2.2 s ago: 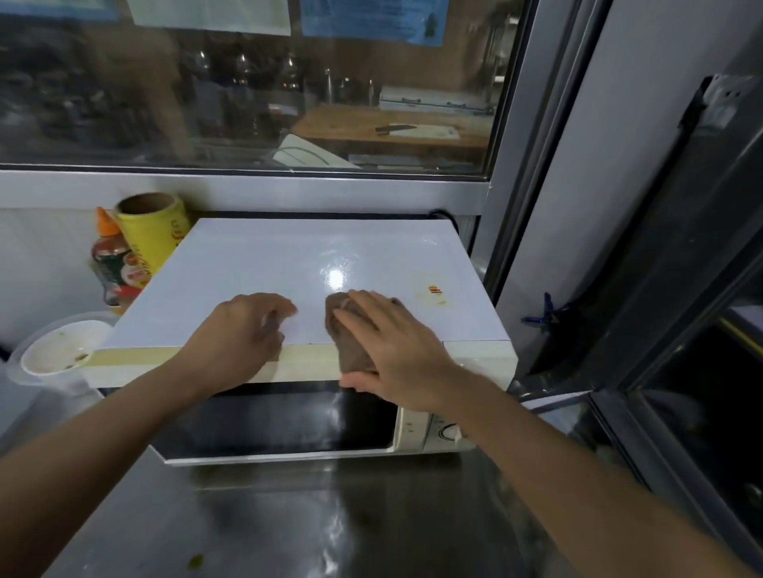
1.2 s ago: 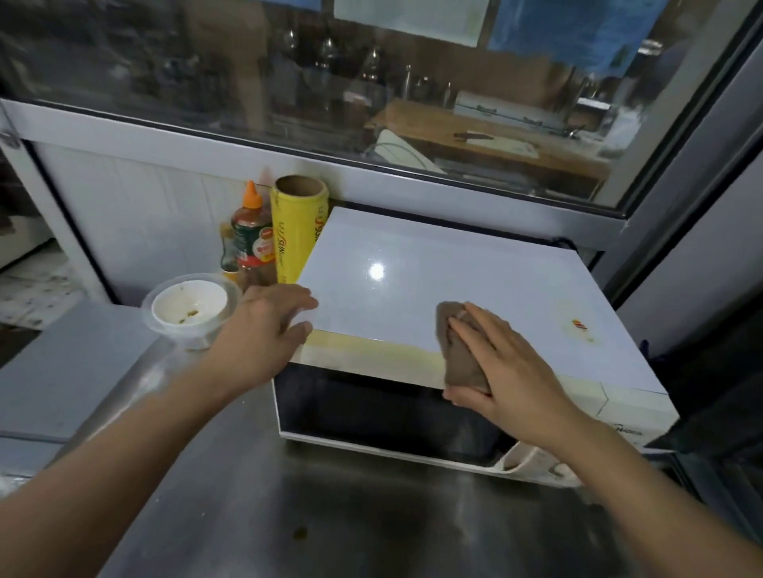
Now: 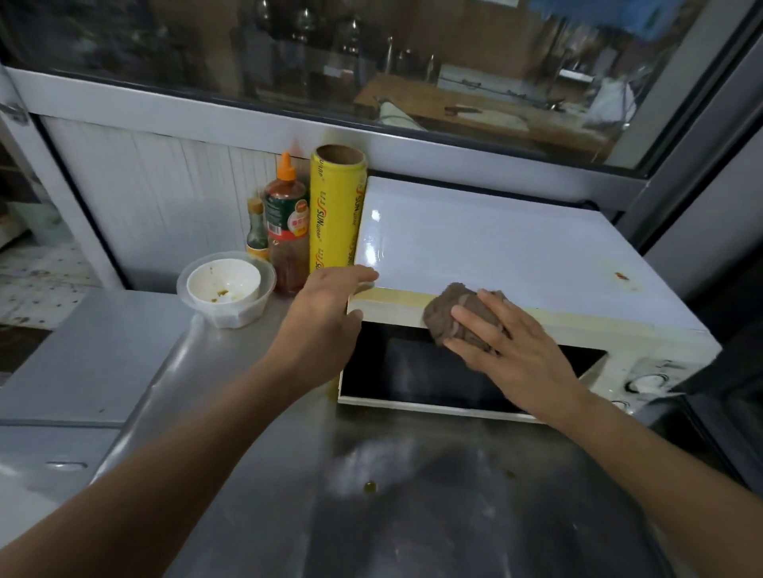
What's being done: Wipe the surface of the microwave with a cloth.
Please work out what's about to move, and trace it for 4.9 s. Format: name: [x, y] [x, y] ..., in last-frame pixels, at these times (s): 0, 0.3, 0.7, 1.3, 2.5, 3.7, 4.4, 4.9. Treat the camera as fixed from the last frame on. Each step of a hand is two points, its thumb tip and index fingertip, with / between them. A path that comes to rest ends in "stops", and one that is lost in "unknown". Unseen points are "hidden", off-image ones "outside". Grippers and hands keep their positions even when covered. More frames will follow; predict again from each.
brown cleaning cloth: [460, 316] [414, 312] [567, 331] [713, 375] [659, 368] [606, 387] [569, 430] [623, 386]
left hand: [350, 308]/[372, 270] [371, 320]/[383, 285] [506, 349]/[515, 309] [563, 357]/[583, 321] [548, 354]/[582, 317] stops
right hand: [484, 342]/[449, 325] [438, 348]/[407, 324] [584, 362]/[567, 343] [700, 403]/[714, 368] [646, 372]/[651, 355] [575, 387]/[602, 381] [565, 429]/[580, 419] [606, 403]/[633, 370]

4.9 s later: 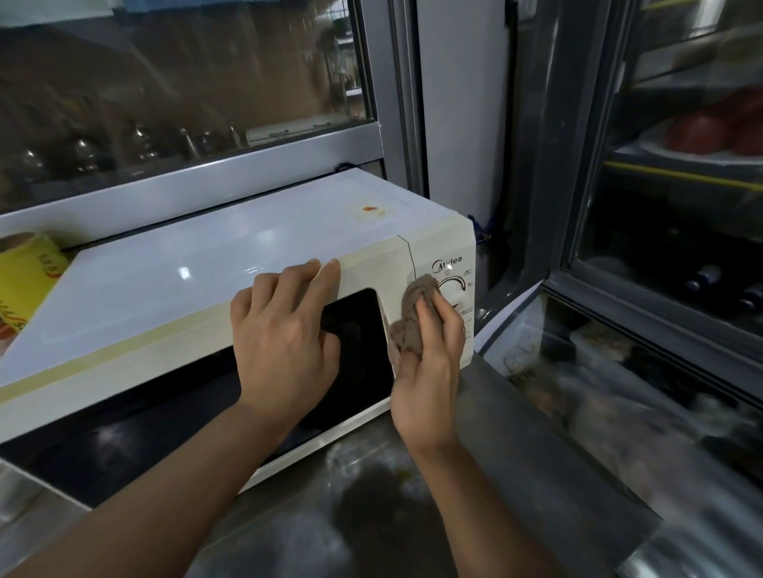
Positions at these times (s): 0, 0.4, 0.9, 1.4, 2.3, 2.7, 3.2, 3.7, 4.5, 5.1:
brown cleaning cloth: [415, 312] [436, 340] [464, 318] [492, 268] [437, 372] [434, 365] [459, 366] [431, 388] [362, 410] [335, 321]
left hand: [315, 332]/[324, 266] [314, 330]/[322, 266] [315, 331]/[322, 265] [314, 330]/[322, 267] [318, 325]/[322, 263] [319, 326]/[323, 265] [316, 327]/[323, 263] [315, 329]/[323, 264] [192, 402]/[202, 326] [184, 405]/[206, 329]
right hand: [412, 340]/[412, 290] [439, 345]/[440, 315] [456, 320]/[472, 309] [477, 276]/[486, 255] [435, 380]/[443, 357] [433, 374]/[434, 347] [436, 373]/[460, 354] [429, 387]/[447, 359] [360, 406]/[375, 388] [322, 321]/[360, 285]

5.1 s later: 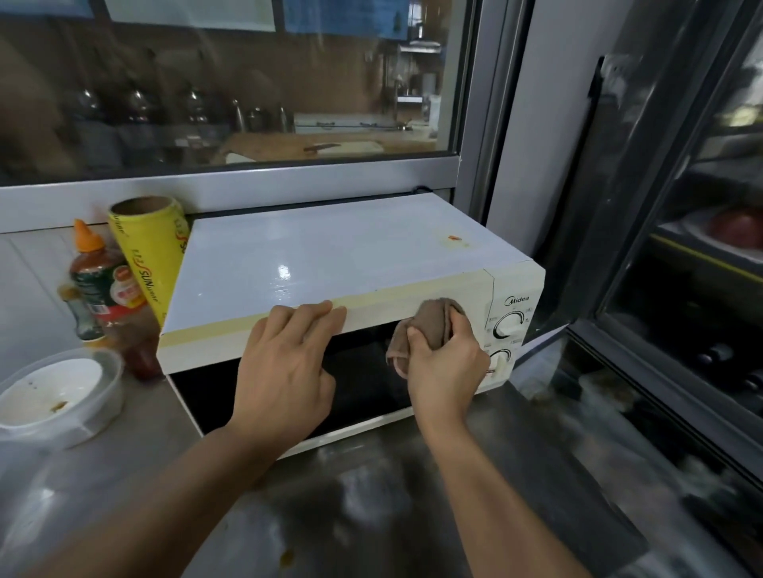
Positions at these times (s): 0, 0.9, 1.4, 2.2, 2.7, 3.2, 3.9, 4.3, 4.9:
brown cleaning cloth: [426, 329] [363, 348] [312, 368] [231, 444] [291, 446] [407, 408] [420, 335] [377, 386] [322, 373]
left hand: [312, 372]/[332, 315] [161, 384]/[188, 326] [134, 390]/[174, 322] [144, 400]/[178, 332] [184, 393]/[182, 342] [198, 364]/[181, 338] [197, 372]/[178, 342] [193, 377]/[179, 347] [180, 386]/[181, 344]
right hand: [417, 327]/[450, 305] [330, 368]/[364, 333] [301, 383]/[323, 349] [218, 468]/[215, 445] [293, 458]/[295, 432] [412, 413]/[421, 393] [405, 353]/[429, 323] [357, 388]/[377, 362] [305, 392]/[326, 360]

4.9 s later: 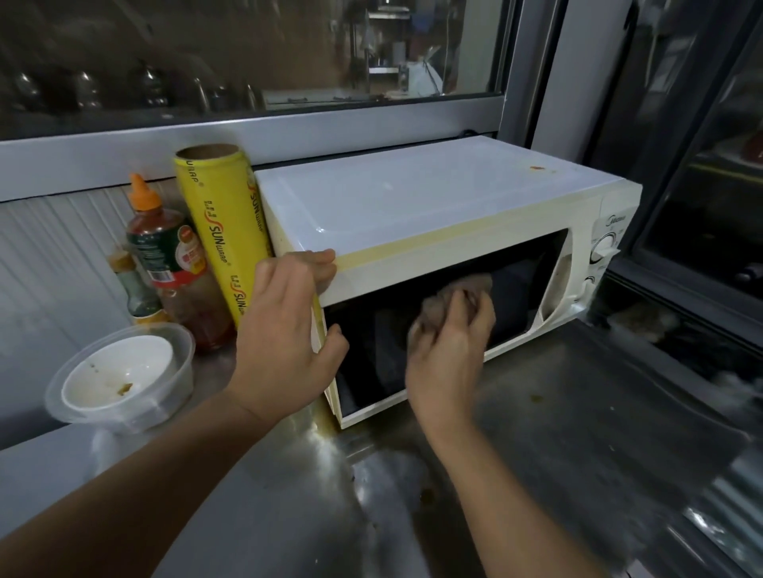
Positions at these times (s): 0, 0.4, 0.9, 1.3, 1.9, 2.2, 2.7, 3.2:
brown cleaning cloth: [448, 304] [417, 363] [379, 389] [349, 431] [397, 404] [444, 382] [502, 355] [545, 338]
left hand: [332, 319]/[327, 275] [307, 339]/[329, 267] [297, 340]/[323, 264] [302, 346]/[323, 262] [340, 316]/[346, 251] [423, 308]/[441, 244] [511, 275]/[531, 217] [526, 274]/[538, 213]
right hand: [433, 325]/[450, 290] [407, 371]/[422, 339] [374, 402]/[381, 374] [344, 428]/[363, 410] [404, 397]/[424, 390] [448, 375]/[464, 365] [504, 345]/[511, 346] [556, 329]/[561, 322]

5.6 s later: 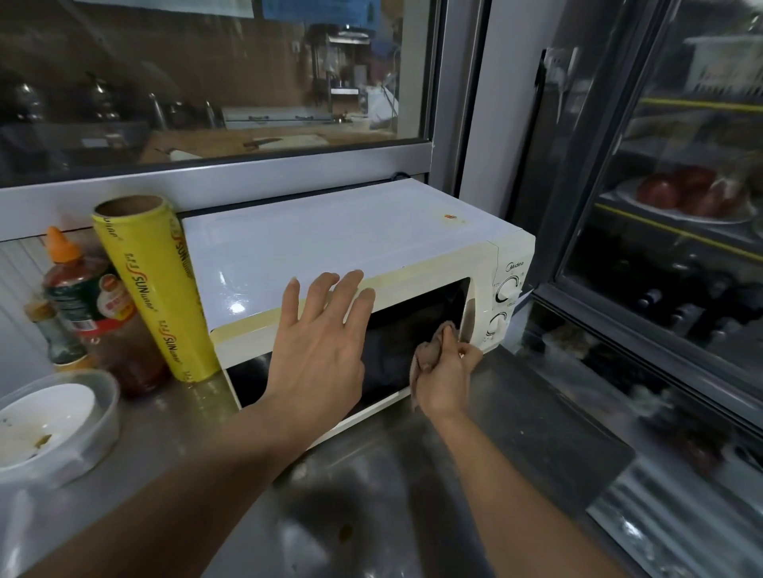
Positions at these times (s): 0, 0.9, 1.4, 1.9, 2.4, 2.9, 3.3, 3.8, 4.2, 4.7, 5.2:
brown cleaning cloth: [429, 355] [349, 431] [244, 492] [39, 472] outside [150, 338] [213, 333] [220, 365] [204, 322] [199, 290] [212, 295]
left hand: [332, 364]/[351, 301] outside outside outside outside [10, 351]/[54, 296] [116, 268]/[151, 227] [160, 280]/[199, 244] [152, 273]/[201, 233] [152, 270]/[199, 227] [154, 272]/[200, 239]
right hand: [433, 331]/[439, 341] [338, 428]/[343, 359] [236, 494]/[232, 398] [29, 504]/[55, 407] outside [158, 389]/[143, 327] [204, 386]/[198, 324] [218, 407]/[205, 347] [201, 358]/[193, 308] [192, 321]/[190, 278] [203, 336]/[200, 291]

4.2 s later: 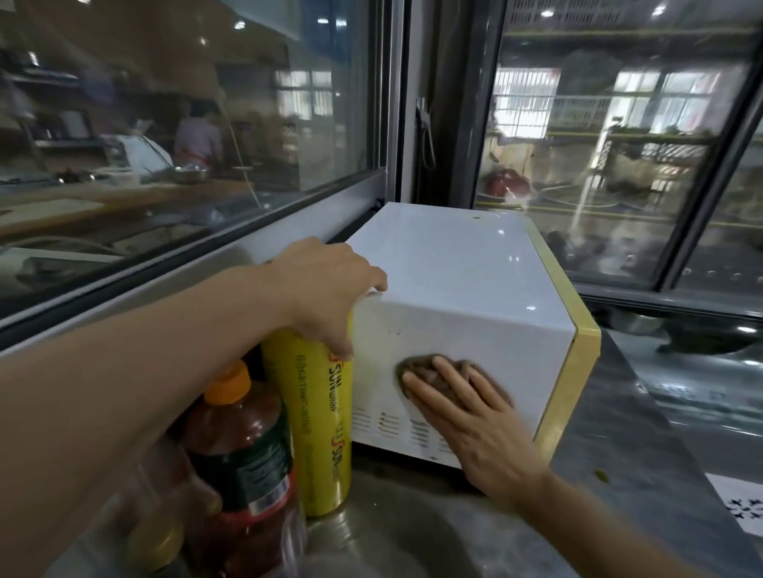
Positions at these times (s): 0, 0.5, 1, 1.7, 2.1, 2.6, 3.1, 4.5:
brown cleaning cloth: [434, 377] [414, 343] [417, 346] [534, 419] [513, 450] [489, 447] [432, 440] [425, 443]
left hand: [357, 352]/[396, 277] [347, 351]/[386, 272] [348, 353]/[378, 289] [408, 368]/[430, 290] [400, 367]/[436, 281] [397, 364]/[427, 285] [383, 349]/[387, 288] [363, 321]/[376, 296]
right hand: [451, 419]/[412, 370] [420, 385]/[384, 341] [428, 397]/[392, 353] [568, 465]/[515, 421] [528, 493]/[482, 450] [500, 492]/[454, 450] [447, 485]/[407, 448] [445, 485]/[412, 460]

